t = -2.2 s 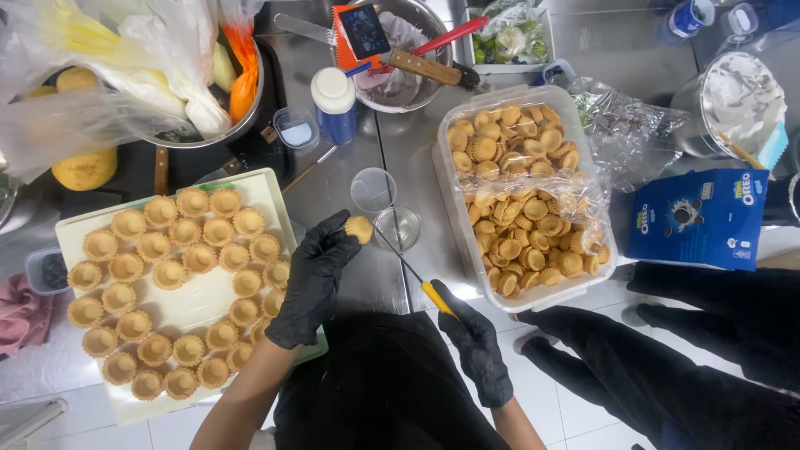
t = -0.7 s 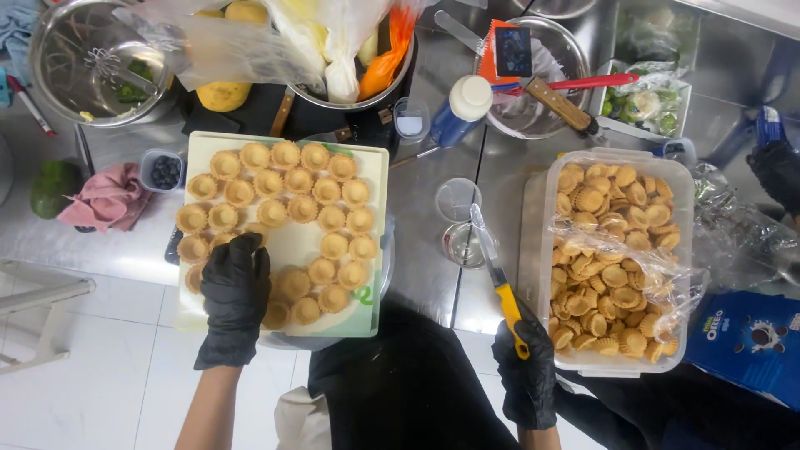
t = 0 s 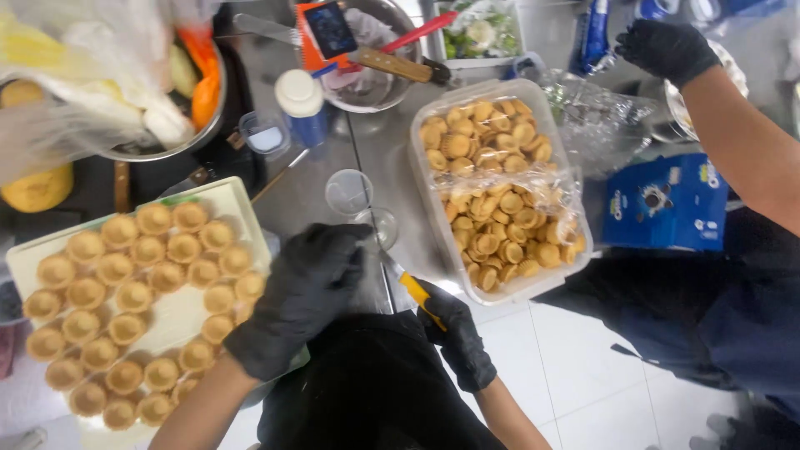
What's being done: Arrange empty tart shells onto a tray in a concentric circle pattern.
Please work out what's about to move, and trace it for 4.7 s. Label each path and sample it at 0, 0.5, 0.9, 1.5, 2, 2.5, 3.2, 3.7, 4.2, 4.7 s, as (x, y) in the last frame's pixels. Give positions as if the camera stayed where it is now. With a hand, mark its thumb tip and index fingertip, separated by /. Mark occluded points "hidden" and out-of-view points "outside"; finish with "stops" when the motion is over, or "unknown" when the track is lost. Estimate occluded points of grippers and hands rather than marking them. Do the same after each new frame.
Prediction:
yellow-handled palette knife: (402, 275) (405, 293) (392, 265) (386, 270) (397, 272) (373, 283) (411, 271) (396, 275) (403, 300) (399, 282)
small fluted tart shell: hidden hidden hidden (500, 297) (302, 235) (311, 226) (184, 289) (187, 294) stops
left hand: (358, 260)/(367, 231) (541, 259)/(554, 256) (548, 260)/(550, 254) (504, 313)/(514, 289) (298, 251)/(291, 224) (312, 247)/(301, 214) (181, 315)/(165, 291) (193, 317)/(192, 302) (408, 286)/(433, 260) (535, 250)/(531, 245)
right hand: (431, 299)/(415, 284) (427, 327)/(417, 308) (419, 315)/(428, 293) (402, 300)/(395, 278) (421, 299)/(407, 284) (403, 325)/(396, 292) (432, 315)/(433, 281) (420, 319)/(420, 287) (411, 324)/(409, 291) (419, 337)/(416, 313)

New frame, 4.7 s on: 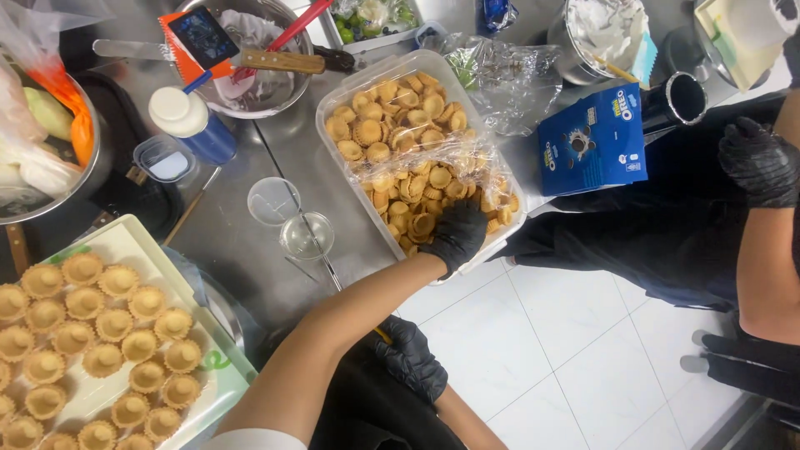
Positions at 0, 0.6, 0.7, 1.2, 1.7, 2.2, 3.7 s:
yellow-handled palette knife: (340, 288) (331, 263) (329, 261) (333, 269) (328, 284) (374, 264) (326, 271)
small fluted tart shell: hidden (472, 265) (431, 277) (254, 266) (250, 249) (185, 268) (85, 391)
left hand: (477, 223)/(473, 219) (479, 281)/(465, 275) (432, 294)/(426, 287) (248, 279)/(254, 275) (250, 262)/(255, 253) (185, 293)/(188, 279) (409, 262)/(413, 252)
right hand: (370, 338)/(364, 315) (356, 300)/(350, 279) (350, 295)/(344, 278) (366, 284)/(354, 283) (372, 330)/(356, 297) (396, 309)/(396, 295) (376, 323)/(372, 302)

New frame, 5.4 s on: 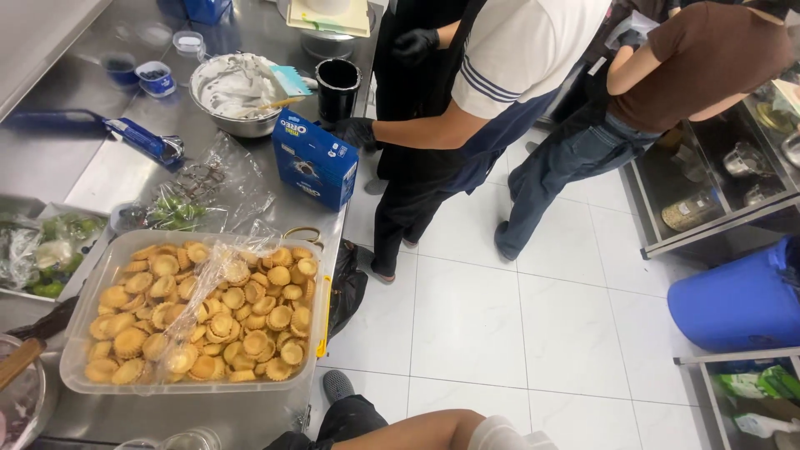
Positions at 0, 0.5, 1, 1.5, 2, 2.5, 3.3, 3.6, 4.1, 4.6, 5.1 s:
yellow-handled palette knife: hidden hidden outside outside outside (206, 442) outside outside outside outside outside

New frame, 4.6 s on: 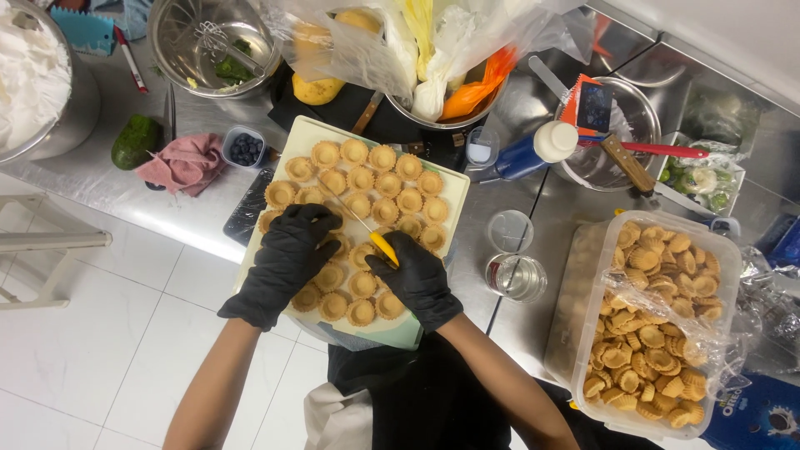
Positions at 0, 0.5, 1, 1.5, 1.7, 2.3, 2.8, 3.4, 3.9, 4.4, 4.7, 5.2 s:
yellow-handled palette knife: (368, 229) (518, 233) (537, 272) (572, 376) (552, 386) (529, 366) (513, 302) (545, 328) (583, 348) (570, 349) (584, 356) (543, 283)
small fluted tart shell: hidden hidden hidden hidden hidden hidden (644, 400) (502, 270) (524, 269) (519, 262) (458, 243) (366, 223)
left hand: (334, 244)/(333, 216) (358, 229)/(346, 176) (438, 222)/(451, 169) (652, 351)/(676, 342) (622, 369)/(621, 368) (625, 376)/(632, 375) (619, 402)/(625, 388) (487, 273)/(487, 271) (505, 275)/(504, 272) (499, 272)/(499, 264) (448, 260)/(450, 244) (342, 245)/(364, 228)
right hand: (372, 260)/(387, 239) (493, 268)/(488, 260) (507, 299)/(503, 287) (531, 394)/(533, 374) (515, 413)/(529, 384) (497, 387)/(517, 363) (485, 338)/(488, 335) (528, 352)/(523, 335) (541, 384)/(564, 357) (540, 404)/(561, 377) (556, 394)/(575, 374) (524, 320)/(544, 296)

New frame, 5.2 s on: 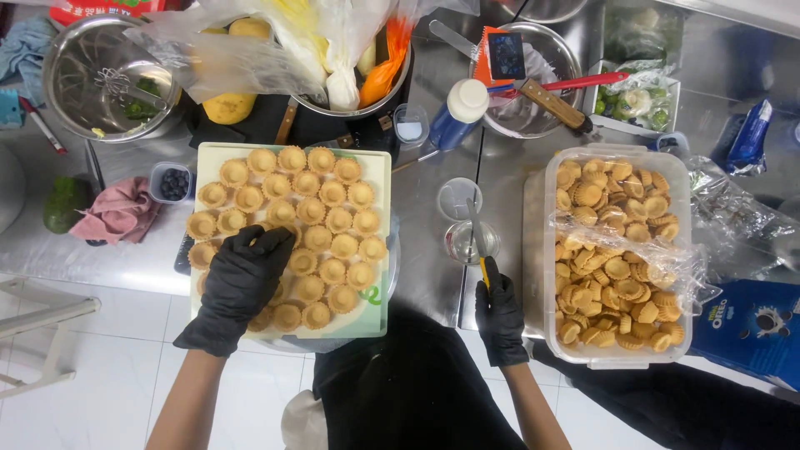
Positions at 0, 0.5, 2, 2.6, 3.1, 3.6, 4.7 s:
left hand: (271, 261)/(288, 238) (279, 267)/(291, 242) (153, 348)/(140, 328) (309, 287)/(284, 227) (258, 280)/(229, 222) (208, 309)/(210, 281) (314, 327)/(289, 272)
right hand: (480, 287)/(491, 259) (469, 284)/(485, 256) (387, 315)/(406, 269) (309, 247)/(317, 203) (357, 258)/(369, 220) (365, 274)/(368, 239) (369, 239)/(360, 196)

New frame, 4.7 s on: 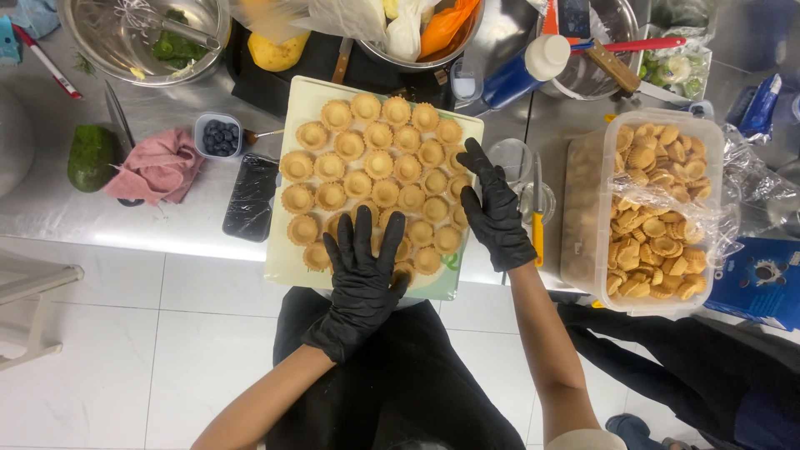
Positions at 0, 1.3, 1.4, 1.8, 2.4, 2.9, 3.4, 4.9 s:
pale green square tray: (376, 191) (368, 197) (365, 197) (356, 197) (354, 195) (352, 199) (357, 201) (354, 215)
left hand: (404, 278)/(396, 220) (413, 288)/(433, 248) (403, 290)/(423, 248) (384, 302)/(405, 272) (354, 293)/(374, 257) (316, 293)/(328, 248) (298, 275)/(298, 225) (301, 200)/(286, 142)
right hand: (465, 193)/(470, 148) (447, 233)/(454, 175) (450, 230)/(454, 172) (448, 207)/(444, 149) (439, 179)/(432, 122) (430, 166)/(421, 108) (416, 164)/(407, 102) (355, 161)/(321, 107)

